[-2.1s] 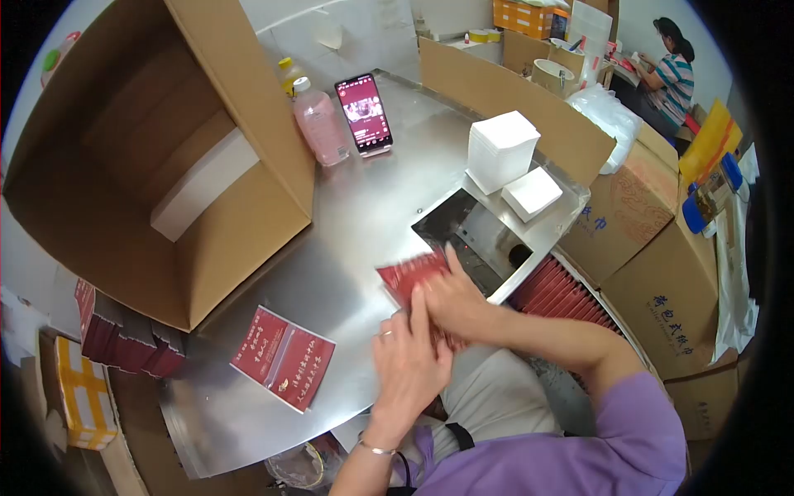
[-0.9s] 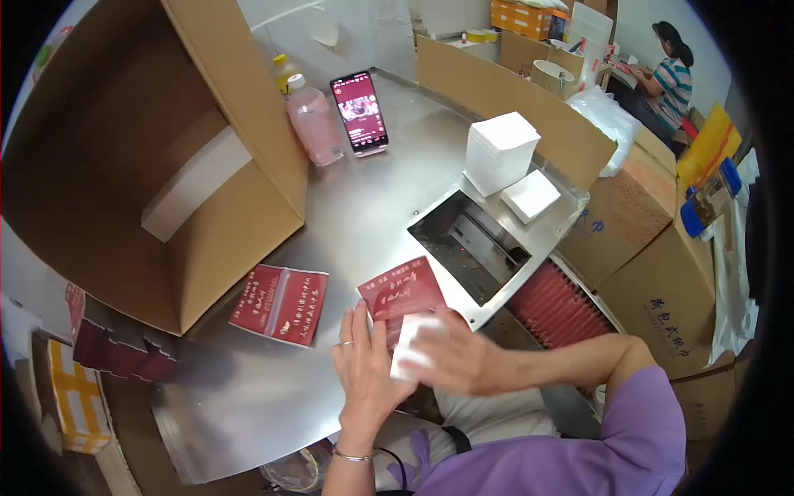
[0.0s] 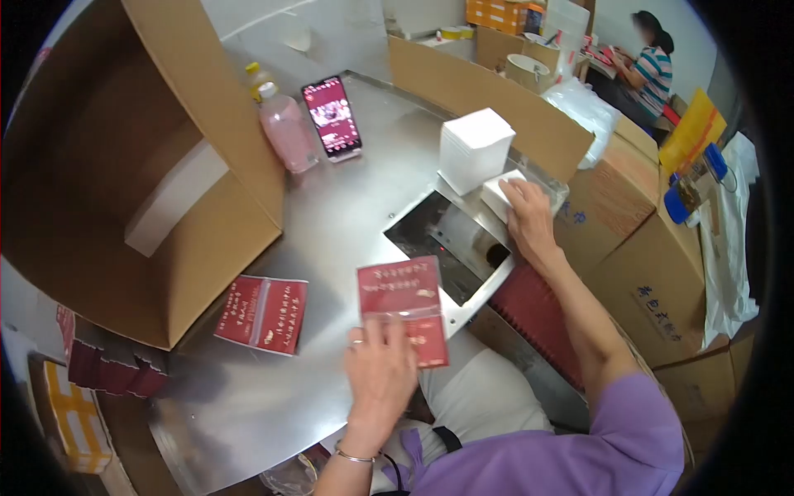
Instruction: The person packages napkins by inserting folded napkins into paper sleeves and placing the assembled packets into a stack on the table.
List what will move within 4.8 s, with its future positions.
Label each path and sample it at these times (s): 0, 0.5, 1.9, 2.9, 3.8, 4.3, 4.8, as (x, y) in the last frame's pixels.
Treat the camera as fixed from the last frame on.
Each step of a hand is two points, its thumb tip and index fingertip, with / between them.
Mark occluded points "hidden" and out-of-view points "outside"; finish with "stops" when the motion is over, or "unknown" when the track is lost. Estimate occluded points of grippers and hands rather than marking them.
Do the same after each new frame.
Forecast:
tall stack of white napkins: (474, 150) (474, 150) (474, 150) (474, 150) (474, 150) (474, 150) (490, 179)
red paper sleeve: (402, 311) (404, 268) hidden hidden hidden hidden hidden
red paper sleeve: (262, 314) (262, 314) (371, 329) (384, 317) (389, 315) (447, 248) (447, 248)
folded white napkin: (502, 192) (399, 258) hidden hidden hidden hidden hidden
folded white napkin: hidden (510, 195) (378, 305) hidden hidden hidden hidden
left hand: (408, 343)/(394, 321) (349, 322)/(325, 290) (402, 348)/(372, 311) (414, 338)/(390, 327) (405, 359)/(381, 306) (257, 383)/(244, 360) (271, 382)/(259, 360)
right hand: (506, 205)/(499, 185) (413, 263)/(405, 254) (402, 342)/(391, 331) (464, 139)/(469, 137) (401, 342)/(387, 323) (451, 186)/(454, 163) (484, 184)/(488, 159)

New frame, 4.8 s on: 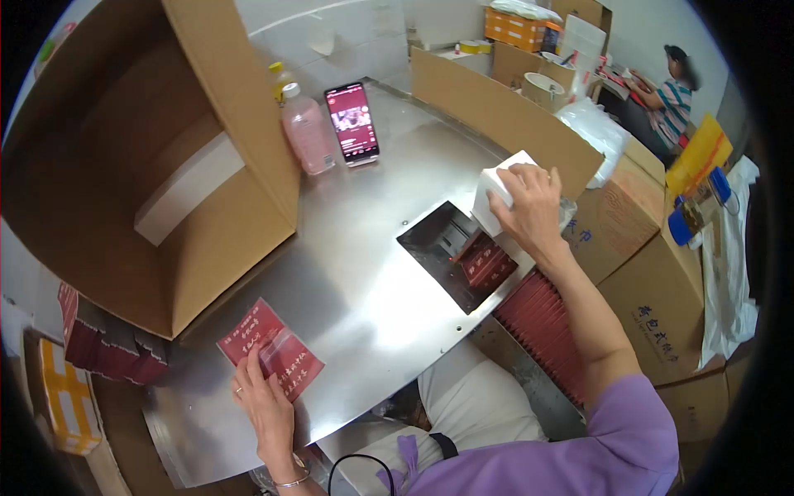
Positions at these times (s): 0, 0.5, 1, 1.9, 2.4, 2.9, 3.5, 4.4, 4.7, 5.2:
thick stack of red sleeves: hidden hidden hidden hidden hidden (67, 312) (76, 289) (285, 398) (287, 401) (246, 364)
red paper sleeve: (270, 351) (331, 342) (366, 331) (386, 330) (410, 332) (448, 253) (450, 256) hidden hidden hidden
folded white napkin: hidden (507, 170) (509, 172) (381, 333) hidden hidden hidden hidden hidden hidden
folded white napkin: hidden hidden hidden (510, 174) (440, 244) hidden hidden hidden hidden hidden
left hand: (274, 378)/(265, 355) (334, 373)/(314, 348) (370, 361)/(355, 330) (406, 351)/(372, 317) (408, 367)/(394, 334) (351, 407)/(338, 383) (89, 289)/(73, 288) (252, 389)/(246, 369) (253, 384)/(271, 384) (215, 373)/(192, 360)
right hand: (497, 197)/(502, 174) (506, 186)/(505, 184) (513, 189)/(510, 187) (499, 191)/(508, 174) (450, 287)/(437, 265) (444, 248)/(449, 254) (414, 304)/(406, 296) (307, 410)/(299, 391) (309, 404)/(307, 401) (318, 423)/(316, 420)

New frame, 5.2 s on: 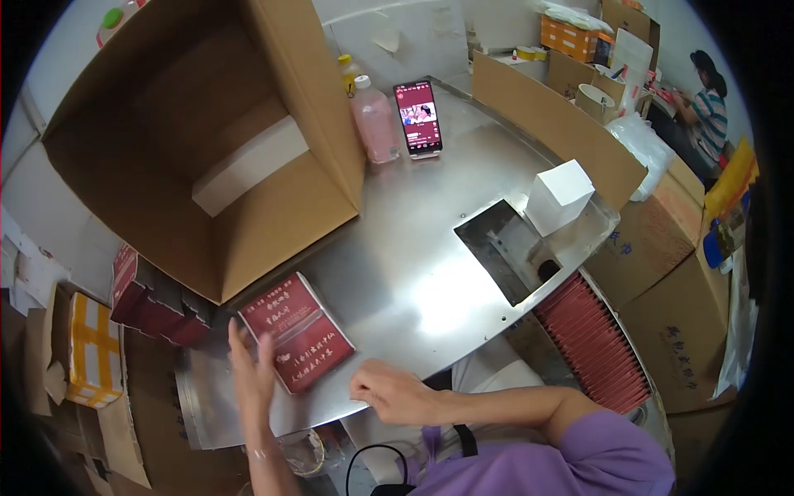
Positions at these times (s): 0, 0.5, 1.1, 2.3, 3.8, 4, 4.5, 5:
thick stack of red sleeves: (296, 332) (296, 332) (296, 329) (285, 347) stops
red paper sleeve: hidden hidden hidden (430, 295) (519, 246) (519, 246) hidden hidden
red paper sleeve: hidden hidden hidden hidden hidden (290, 342) (447, 302) (433, 301)
folded white napkin: hidden hidden hidden hidden hidden (561, 180) (450, 338) (429, 305)
left hand: (264, 337)/(241, 324) (308, 454)/(307, 451) (356, 348)/(337, 324) (455, 341)/(422, 294) (289, 373)/(279, 360) (273, 368)/(270, 359) (438, 354)/(419, 313) (439, 332)/(424, 305)
right hand: (360, 394)/(358, 391) (372, 451)/(361, 449) (516, 246)/(515, 230) (434, 323)/(429, 308) (537, 223)/(538, 202) (548, 195)/(554, 195) (457, 360)/(444, 344) (551, 203)/(555, 190)

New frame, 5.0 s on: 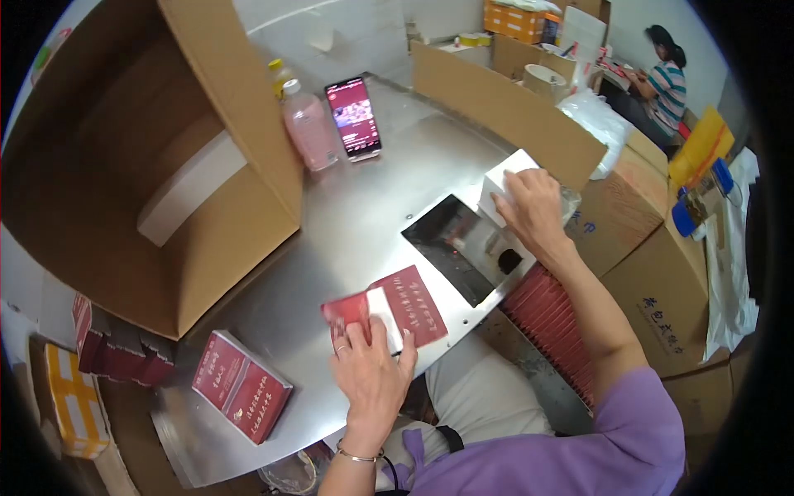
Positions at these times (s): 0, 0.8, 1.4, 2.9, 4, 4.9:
red paper sleeve: (385, 316) (405, 327) (470, 260) hidden hidden hidden
red paper sleeve: hidden hidden hidden (421, 320) (399, 322) (435, 256)
folded white napkin: (511, 171) (411, 361) hidden hidden hidden hidden
folded white napkin: hidden hidden hidden hidden (511, 168) (432, 243)
left hand: (399, 344)/(378, 318) (405, 367)/(380, 324) (245, 409)/(235, 402) (426, 348)/(423, 327) (424, 338)/(390, 311) (385, 373)/(389, 357)
right hand: (504, 193)/(507, 179) (425, 393)/(413, 385) (496, 216)/(490, 203) (476, 243)/(461, 221) (504, 187)/(507, 185) (441, 258)/(439, 256)

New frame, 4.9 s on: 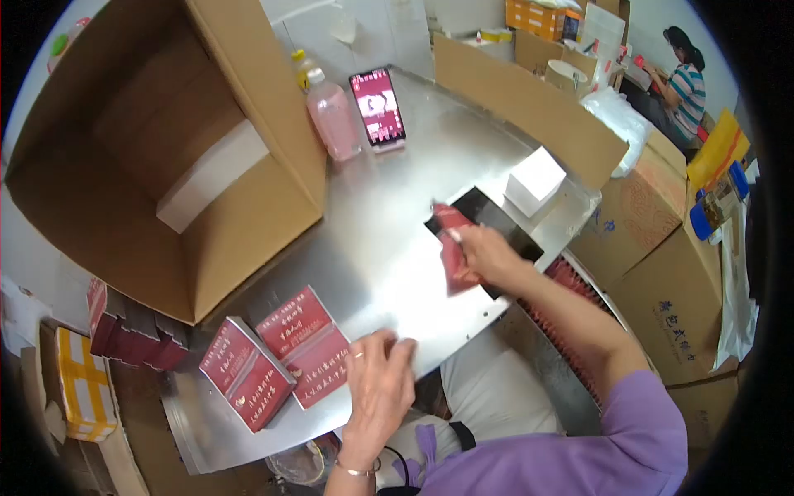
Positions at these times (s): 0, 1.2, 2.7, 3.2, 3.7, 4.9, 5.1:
red paper sleeve: (305, 345) (395, 312) (424, 309) (468, 248) (507, 244) hidden hidden
red paper sleeve: hidden hidden hidden hidden (326, 333) (410, 312) (440, 307)
folded white napkin: hidden hidden (434, 335) (477, 259) hidden hidden hidden
left hand: (403, 363)/(408, 347) (397, 339)/(395, 328) (423, 352)/(406, 305) (344, 390)/(340, 385) (333, 357)/(329, 348) (450, 336)/(404, 309) (454, 341)/(437, 315)
right hand: (462, 250)/(460, 248) (530, 186)/(528, 178) (448, 371)/(431, 357) (485, 255)/(490, 257) (528, 190)/(529, 183) (525, 193)/(527, 191) (528, 204)/(519, 186)

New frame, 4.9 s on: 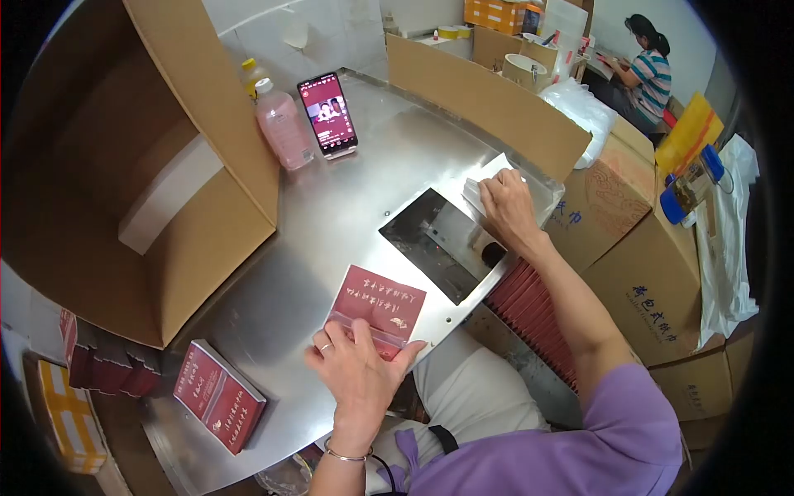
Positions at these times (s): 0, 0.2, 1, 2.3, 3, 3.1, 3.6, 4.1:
red paper sleeve: (371, 324) (402, 316) (455, 248) hidden hidden hidden hidden hidden
red paper sleeve: hidden hidden hidden (376, 311) (378, 319) (387, 320) (375, 280) (462, 249)
folded white napkin: hidden hidden hidden hidden (494, 181) (496, 182) (369, 279) hidden
left hand: (414, 345)/(363, 321) (419, 349)/(399, 324) (253, 415)/(245, 404) (407, 356)/(368, 316) (404, 348)/(371, 333) (399, 349)/(382, 330) (393, 370)/(369, 321) (219, 410)/(205, 401)
right hand: (483, 191)/(485, 189) (487, 203)/(476, 185) (467, 212)/(472, 202) (383, 330)/(377, 315) (491, 196)/(493, 195) (497, 196)/(494, 185) (384, 286)/(380, 279) (484, 209)/(496, 205)

